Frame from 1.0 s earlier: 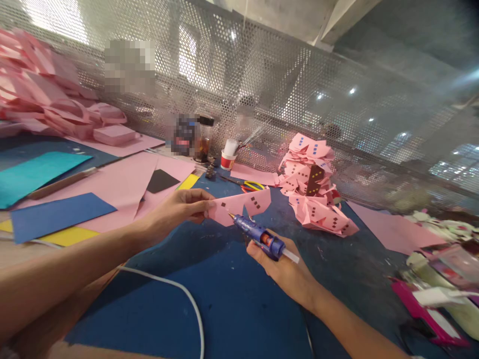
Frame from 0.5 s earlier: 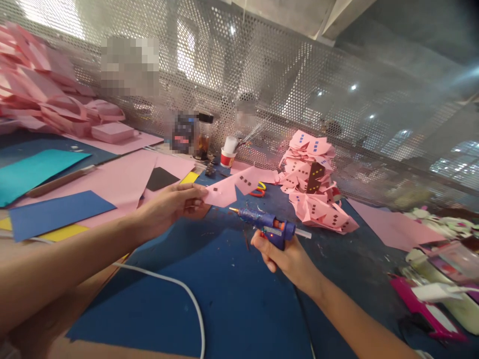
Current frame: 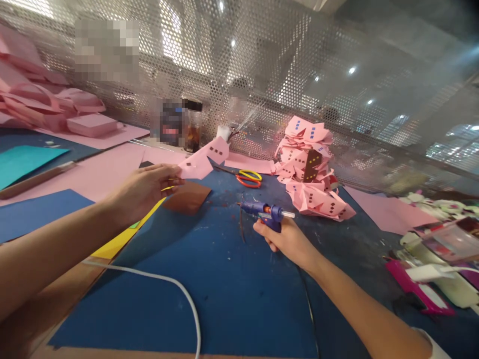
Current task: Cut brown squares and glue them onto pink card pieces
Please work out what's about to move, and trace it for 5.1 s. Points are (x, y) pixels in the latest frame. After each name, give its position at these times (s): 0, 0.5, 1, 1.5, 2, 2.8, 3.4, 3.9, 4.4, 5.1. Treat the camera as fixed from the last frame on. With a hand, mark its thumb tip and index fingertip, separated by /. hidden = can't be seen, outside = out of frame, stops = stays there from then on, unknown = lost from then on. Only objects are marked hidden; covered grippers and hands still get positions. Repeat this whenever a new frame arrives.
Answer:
pink card piece with brown squares: (203, 161) (194, 153) (195, 153) (197, 154) (208, 166) (231, 193) stops
blue hot glue gun: (266, 212) (250, 205) (251, 196) (249, 197) (261, 198) (249, 229) (246, 231) stops
left hand: (182, 171)/(181, 173) (175, 167)/(174, 168) (176, 167)/(174, 169) (176, 167)/(175, 170) (189, 174)/(187, 178) (207, 192)/(210, 195) stops
right hand: (255, 223)/(259, 229) (242, 217)/(249, 222) (244, 204)/(251, 211) (242, 205)/(249, 211) (250, 208)/(254, 215) (251, 238)/(249, 233) (255, 237)/(249, 237) (254, 237)/(250, 238) stops

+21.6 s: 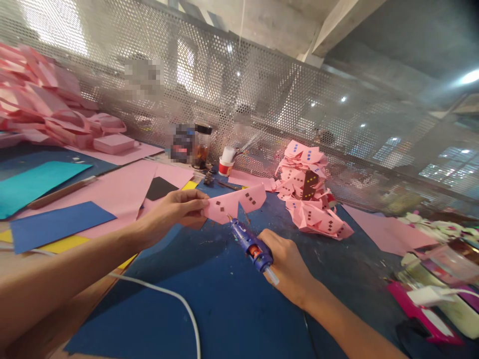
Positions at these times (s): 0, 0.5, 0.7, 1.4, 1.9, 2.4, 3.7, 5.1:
pink card piece with brown squares: (234, 202) (234, 202) (228, 191) (203, 170) (209, 178) (210, 181) (212, 181) hidden
blue hot glue gun: (252, 245) (255, 239) (260, 234) (266, 209) (253, 209) (250, 210) (249, 209) (271, 228)
left hand: (211, 202)/(211, 207) (211, 202)/(210, 208) (206, 197)/(205, 201) (182, 184)/(182, 184) (188, 185)/(188, 188) (188, 186)/(189, 189) (190, 187)/(190, 192) unknown
right hand: (260, 252)/(261, 256) (255, 249)/(255, 249) (253, 245)/(256, 248) (257, 216)/(258, 224) (245, 216)/(248, 223) (244, 217)/(247, 224) (244, 216)/(245, 222) (261, 240)/(261, 248)

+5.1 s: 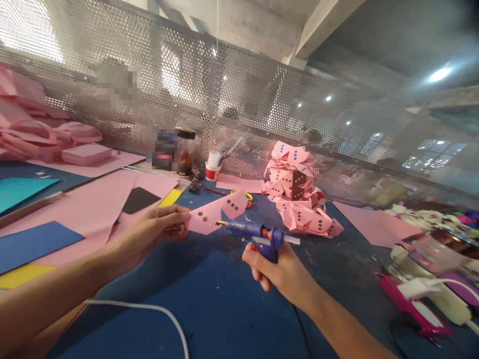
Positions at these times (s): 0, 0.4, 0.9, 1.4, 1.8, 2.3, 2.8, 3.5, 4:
blue hot glue gun: (257, 235) (253, 236) (250, 239) (248, 242) (247, 244) (242, 255) (239, 262) (237, 269) (237, 268)
right hand: (245, 250)/(247, 258) (242, 252)/(243, 259) (240, 255)/(241, 262) (239, 257)/(241, 264) (238, 258)/(242, 266) (243, 267)/(243, 268) (251, 264)/(242, 261) (249, 273)/(240, 269) (248, 272)/(239, 268)

